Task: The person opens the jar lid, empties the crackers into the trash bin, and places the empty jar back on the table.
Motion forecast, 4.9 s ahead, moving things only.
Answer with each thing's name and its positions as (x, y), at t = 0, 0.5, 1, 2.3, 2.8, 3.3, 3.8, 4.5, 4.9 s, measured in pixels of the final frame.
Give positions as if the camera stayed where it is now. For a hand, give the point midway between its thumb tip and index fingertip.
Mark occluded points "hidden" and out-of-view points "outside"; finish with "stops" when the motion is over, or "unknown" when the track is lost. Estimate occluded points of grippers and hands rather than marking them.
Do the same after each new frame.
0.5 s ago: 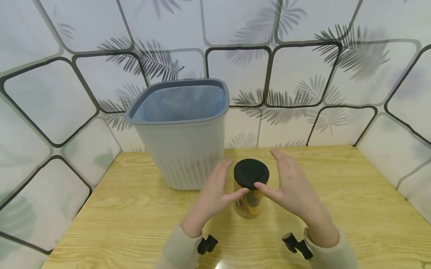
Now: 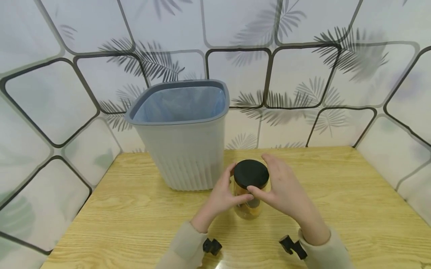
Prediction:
black round jar lid: (251, 174) (250, 174) (250, 174) (243, 180) (242, 181) (241, 182) (239, 183) stops
clear jar of crackers: (249, 198) (248, 198) (248, 198) (242, 202) (241, 203) (240, 205) (239, 207) stops
left hand: (244, 178) (246, 179) (247, 180) (244, 185) (243, 187) (244, 188) (242, 190) stops
right hand: (254, 171) (250, 173) (249, 172) (242, 179) (241, 180) (240, 182) stops

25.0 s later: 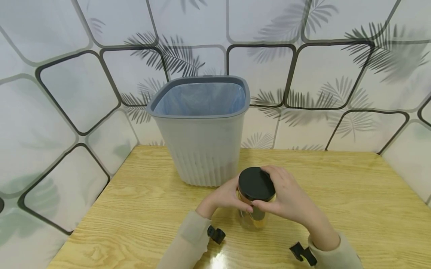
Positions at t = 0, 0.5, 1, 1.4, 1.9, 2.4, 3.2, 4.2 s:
black round jar lid: (257, 184) (257, 184) (257, 183) (257, 182) (258, 180) (258, 179) (270, 180) (299, 185)
right hand: (256, 184) (257, 184) (257, 184) (257, 182) (258, 181) (259, 181) (270, 182) (298, 187)

